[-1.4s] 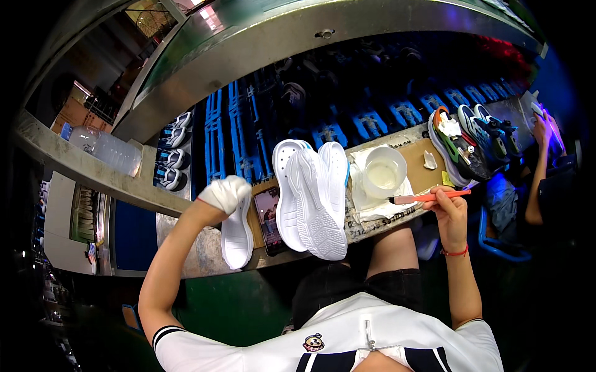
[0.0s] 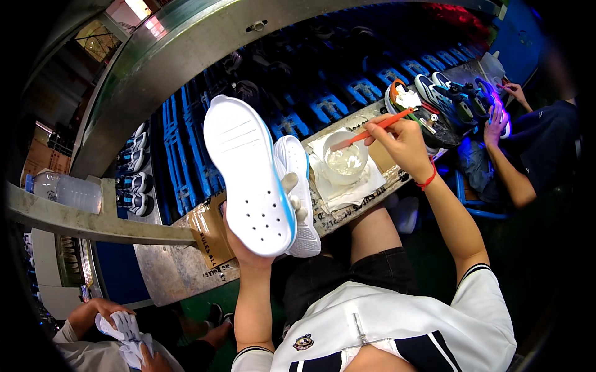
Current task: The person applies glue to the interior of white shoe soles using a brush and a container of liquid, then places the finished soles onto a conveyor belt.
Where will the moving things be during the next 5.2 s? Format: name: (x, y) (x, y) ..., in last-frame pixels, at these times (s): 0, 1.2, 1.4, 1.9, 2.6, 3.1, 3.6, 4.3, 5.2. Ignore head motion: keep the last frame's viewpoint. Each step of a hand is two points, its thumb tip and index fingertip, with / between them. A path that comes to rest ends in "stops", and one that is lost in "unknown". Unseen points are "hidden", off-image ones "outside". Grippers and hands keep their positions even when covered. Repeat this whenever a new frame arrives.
orange-handled glue brush: (374, 129) (336, 110) (302, 194) (368, 105) (337, 157) (361, 157) (339, 164) (436, 153) (403, 176)
white shoe sole with blue trim: (250, 177) (306, 210) (294, 206) (296, 194) (263, 204) (259, 221) (256, 225) outside hidden
white shoe sole with blue trim: (303, 223) (303, 223) (303, 223) (303, 223) (303, 223) (303, 223) (303, 223) (303, 223) (295, 204)
left hand: (224, 208)/(257, 182) (273, 214)/(326, 217) (270, 210)/(318, 213) (267, 213)/(309, 202) (297, 219)/(280, 190) (289, 217)/(266, 191) (299, 219)/(274, 189) (193, 8)/outside (277, 201)/(279, 177)
right hand: (369, 130)/(367, 133) (331, 120)/(325, 120) (306, 191)/(299, 187) (370, 103)/(361, 107) (339, 156)/(332, 152) (361, 158)/(356, 156) (345, 168)/(336, 165) (448, 149)/(435, 144) (414, 171)/(402, 170)

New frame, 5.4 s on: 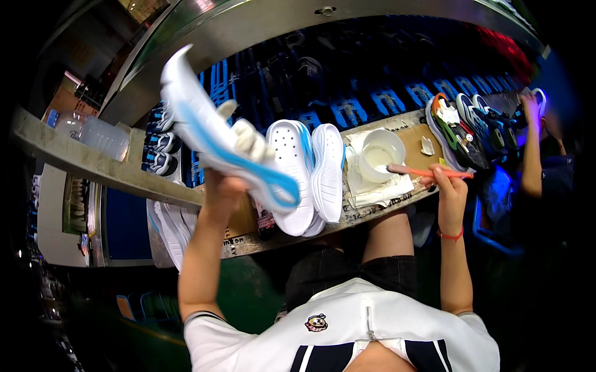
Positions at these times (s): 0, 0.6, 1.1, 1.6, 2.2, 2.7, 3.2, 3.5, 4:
orange-handled glue brush: (429, 173) (404, 143) (416, 139) (378, 159) (408, 148) (397, 155) (384, 183) (378, 210) (373, 135)
white shoe sole with blue trim: (223, 141) (309, 189) (329, 193) (345, 215) (338, 183) (337, 188) (313, 163) (288, 152) (322, 174)
left hand: (244, 185)/(260, 131) (278, 185)/(309, 174) (299, 188)/(339, 186) (319, 195)/(363, 211) (306, 187)/(348, 183) (307, 188)/(346, 184) (283, 170)/(311, 155) (266, 168)/(283, 152) (294, 186)/(318, 171)
right hand: (438, 169)/(429, 167) (404, 141)/(404, 143) (421, 136)/(412, 137) (376, 166)/(370, 162) (409, 152)/(405, 146) (405, 151)/(395, 151) (386, 185)/(381, 179) (378, 212)/(372, 207) (383, 125)/(372, 132)

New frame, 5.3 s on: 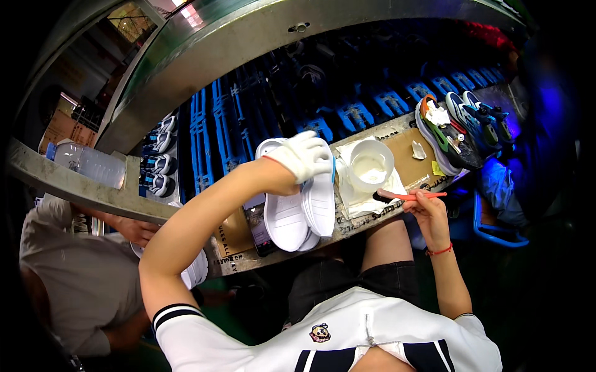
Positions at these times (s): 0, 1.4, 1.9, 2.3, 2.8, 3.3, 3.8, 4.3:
orange-handled glue brush: (411, 197) (404, 155) (388, 151) (401, 145) (347, 190) (391, 156) (373, 218) (383, 159)
white shoe sole with blue trim: (319, 195) (285, 161) (294, 218) (310, 222) (329, 233) (327, 220) (313, 202) (331, 227)
left hand: (295, 181)/(324, 171) (289, 182)/(283, 165) (262, 233)/(299, 216) (282, 226)/(322, 221) (297, 222)/(339, 228) (298, 221)/(338, 217) (290, 208)/(316, 196) (305, 224)/(344, 222)
right hand: (421, 193)/(410, 193) (408, 151)/(401, 151) (388, 148)/(388, 150) (405, 140)/(399, 144) (350, 192)/(346, 190) (394, 159)/(388, 154) (377, 218)/(370, 214) (394, 144)/(384, 148)

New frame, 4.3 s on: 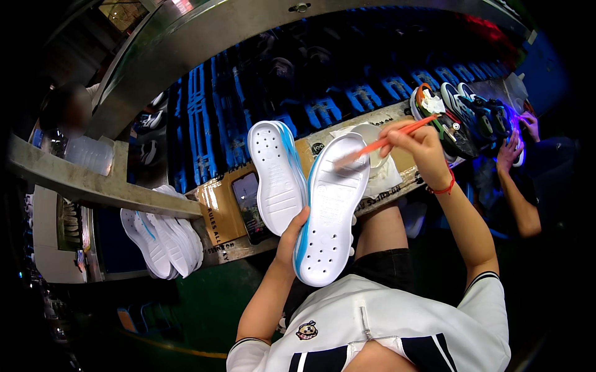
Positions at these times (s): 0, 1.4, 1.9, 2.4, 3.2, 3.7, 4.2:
orange-handled glue brush: (385, 141) (368, 138) (363, 181) (397, 146) (420, 184) (421, 175) (385, 134)
white shoe sole with blue trim: (331, 210) (325, 197) (292, 175) (327, 175) hidden hidden hidden
white shoe sole with blue trim: (277, 178) (277, 178) (277, 178) (277, 178) (278, 183) (318, 155) (291, 188)
left hand: (304, 207)/(343, 205) (292, 201)/(323, 192) (263, 183)/(290, 166) (301, 186)/(320, 164) (273, 173)/(294, 166) (285, 176)/(287, 129) (284, 219)/(280, 192)
right hand: (397, 127)/(386, 131) (375, 127)/(365, 135) (369, 184)/(361, 177) (413, 141)/(397, 142) (433, 179)/(421, 178) (431, 171)/(419, 170) (386, 131)/(386, 135)

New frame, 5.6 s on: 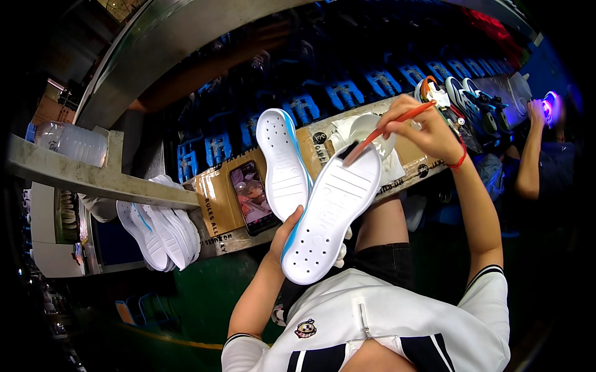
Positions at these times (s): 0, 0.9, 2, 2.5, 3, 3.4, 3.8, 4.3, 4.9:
orange-handled glue brush: (386, 128) (382, 159) (371, 211) (382, 104) (368, 203) (411, 104) (435, 131) (420, 177) (404, 131)
white shoe sole with blue trim: (332, 213) (325, 193) (286, 164) (323, 200) (272, 156) (341, 180) outside hidden hidden
white shoe sole with blue trim: (284, 166) (284, 166) (284, 166) (284, 166) (284, 166) (284, 166) (284, 166) (290, 177) (268, 127)
left hand: (301, 209)/(341, 210) (294, 194)/(334, 191) (270, 179)/(287, 163) (286, 200)/(337, 197) (263, 170)/(279, 155) (314, 189)/(337, 175) unknown
right hand: (387, 135)/(381, 131) (392, 153)/(381, 155) (375, 210)/(366, 208) (386, 101)/(376, 100) (371, 206)/(364, 199) (426, 103)/(410, 99) (451, 130)/(437, 124) (431, 174)/(419, 173) (406, 126)/(399, 127)

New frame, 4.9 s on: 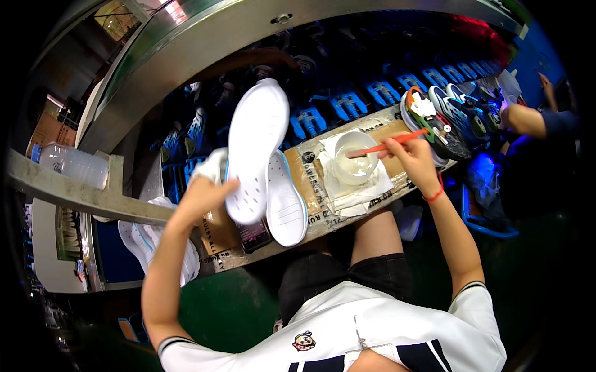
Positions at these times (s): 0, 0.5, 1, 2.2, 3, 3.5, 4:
orange-handled glue brush: (386, 146) (386, 138) (375, 150) (371, 177) (383, 141) (354, 211) (363, 135)
white shoe sole with blue trim: (255, 151) (291, 213) (300, 218) (308, 201) (323, 224) (284, 188) (313, 213)
left hand: (238, 182)/(234, 152) (267, 235)/(296, 220) (272, 224)/(310, 221) (286, 212)/(314, 200) (295, 226)/(333, 223) (263, 201)/(288, 185) (283, 223)/(321, 215)
right hand: (388, 141)/(382, 142) (386, 132)/(382, 136) (382, 144)/(373, 147) (376, 178)/(369, 174) (389, 134)/(381, 134) (358, 213)/(349, 207) (369, 128)/(359, 132)

